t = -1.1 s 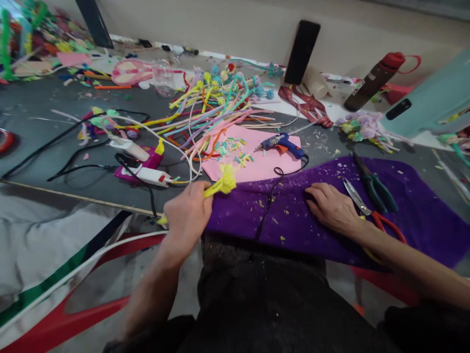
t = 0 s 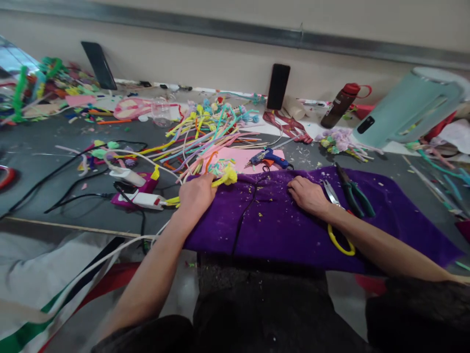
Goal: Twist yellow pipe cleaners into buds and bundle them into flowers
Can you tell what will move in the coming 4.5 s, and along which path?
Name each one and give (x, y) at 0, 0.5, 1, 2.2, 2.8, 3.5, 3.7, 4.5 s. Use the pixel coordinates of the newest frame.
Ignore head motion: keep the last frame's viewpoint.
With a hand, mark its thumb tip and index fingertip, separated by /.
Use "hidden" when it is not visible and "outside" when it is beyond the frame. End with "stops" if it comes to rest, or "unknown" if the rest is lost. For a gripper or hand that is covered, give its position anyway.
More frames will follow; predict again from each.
yellow pipe cleaner flower bunch: (219, 180) (219, 195) (286, 204) (269, 194) (270, 192) (280, 195) (279, 195) (238, 170)
pink sheet: (246, 161) (246, 161) (246, 161) (246, 161) (246, 161) (246, 161) (246, 161) (251, 171)
left hand: (215, 186)/(214, 179) (215, 197)/(219, 187) (277, 209)/(284, 189) (264, 199)/(264, 195) (265, 198)/(268, 186) (272, 202)/(277, 182) (272, 202)/(276, 181) (241, 184)/(237, 172)
right hand: (290, 189)/(289, 187) (288, 182)/(281, 178) (297, 191)/(294, 193) (294, 197)/(291, 195) (291, 190)/(290, 191) (285, 165)/(283, 169) (285, 163)/(282, 167) (288, 192)/(286, 190)

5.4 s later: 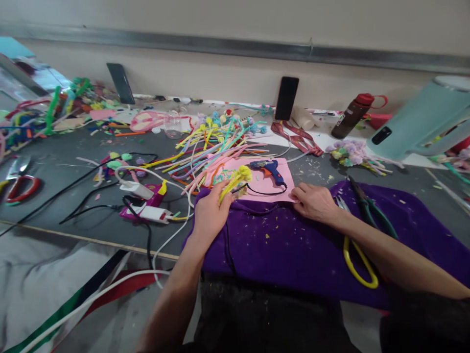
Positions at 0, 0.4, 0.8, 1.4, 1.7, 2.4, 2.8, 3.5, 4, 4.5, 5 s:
yellow pipe cleaner flower bunch: (231, 184) (225, 191) (230, 196) (231, 206) (224, 211) (218, 192) (219, 188) (219, 190) stops
left hand: (232, 195)/(229, 182) (222, 200)/(220, 190) (227, 206)/(228, 194) (227, 218)/(219, 215) (222, 223)/(219, 227) (216, 200)/(208, 199) (214, 197)/(207, 196) (214, 199)/(208, 200) stops
right hand: (295, 200)/(295, 197) (279, 201)/(278, 201) (277, 198)/(276, 199) (280, 187)/(278, 188) (282, 185)/(280, 187) (281, 202)/(276, 196) (259, 223)/(252, 214) (270, 232)/(266, 229) (271, 211)/(262, 207) (274, 206)/(268, 202) (273, 205)/(266, 205)

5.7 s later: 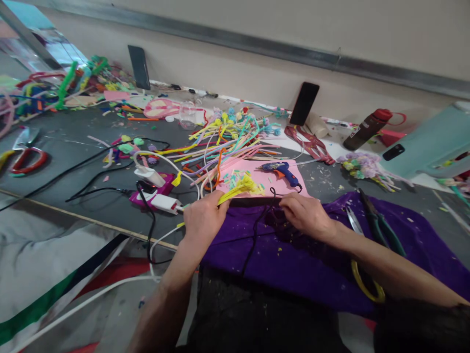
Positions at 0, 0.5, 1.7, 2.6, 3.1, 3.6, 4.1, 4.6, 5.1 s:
yellow pipe cleaner flower bunch: (235, 191) (235, 194) (231, 207) (238, 198) (242, 193) (241, 192) (260, 186) (299, 178) (302, 188)
left hand: (229, 199)/(223, 197) (228, 202)/(222, 200) (223, 218)/(220, 213) unknown
right hand: (286, 206)/(282, 206) (279, 188)/(274, 188) (300, 219)/(303, 205) (313, 202)/(311, 199) (304, 226)/(301, 226) (289, 230)/(288, 231) (328, 182)/(321, 178) (327, 162)/(318, 168) (308, 188)/(304, 197)

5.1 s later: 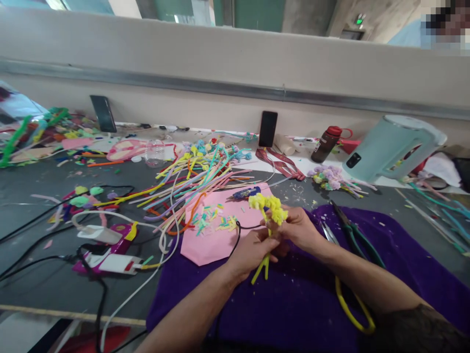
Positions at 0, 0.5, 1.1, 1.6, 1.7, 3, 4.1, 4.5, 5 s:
yellow pipe cleaner flower bunch: (269, 222) (269, 228) (266, 223) (264, 226) (265, 227) (265, 232) (267, 230) stops
left hand: (283, 238)/(287, 245) (272, 239)/(260, 209) (263, 227)/(256, 210) (270, 234)/(269, 223) (270, 233)/(269, 224) (267, 233)/(267, 228) (264, 231)/(269, 250) (270, 237)/(275, 250) (267, 235)/(271, 238)
right hand: (270, 225)/(271, 233) (276, 233)/(275, 239) (269, 230)/(273, 233) (271, 233)/(269, 239) (270, 234)/(268, 241) (269, 234)/(267, 235) (270, 230)/(271, 234) (268, 228)/(271, 231) (269, 220)/(271, 227)

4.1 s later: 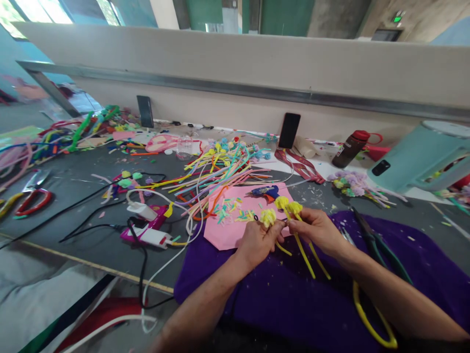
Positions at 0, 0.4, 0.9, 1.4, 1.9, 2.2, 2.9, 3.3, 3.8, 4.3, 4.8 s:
yellow pipe cleaner flower bunch: (286, 223) (287, 225) (289, 223) (290, 219) (292, 223) (294, 223) (295, 222) (295, 221) (285, 230) (331, 281) outside
left hand: (283, 223)/(286, 242) (289, 230)/(292, 244) (285, 228)/(288, 232) (289, 229)/(288, 236) (291, 236)/(289, 248) (291, 237)/(287, 248) (291, 242)/(283, 252) (286, 229)/(279, 238) (282, 223)/(279, 226) (311, 275)/(307, 272) outside/(308, 342)
right hand: (289, 223)/(289, 227) (288, 221)/(290, 225) (288, 214)/(289, 222) (290, 214)/(296, 219) (291, 212)/(294, 219) (293, 210)/(297, 217) (293, 213)/(298, 219) (293, 217)/(299, 224) (285, 233)/(282, 232) (368, 276)/(340, 265) outside

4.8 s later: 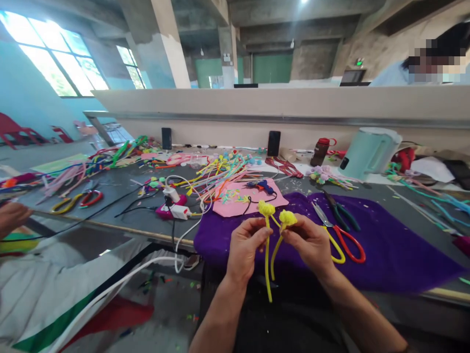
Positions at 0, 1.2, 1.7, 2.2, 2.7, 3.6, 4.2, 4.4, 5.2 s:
yellow pipe cleaner flower bunch: (275, 228) (277, 237) (269, 237) (271, 241) (276, 242) (276, 240) (279, 247) stops
left hand: (271, 231)/(268, 225) (279, 240)/(278, 238) (275, 243)/(273, 238) (275, 243)/(274, 236) (281, 245)/(281, 236) (280, 247)/(276, 237) (281, 249)/(275, 231) (280, 249)/(276, 233) (280, 248)/(276, 236)
right hand: (284, 235)/(284, 230) (285, 244)/(283, 240) (282, 249)/(277, 246) (284, 248)/(278, 247) (287, 249)/(282, 247) (287, 251)/(283, 249) stops

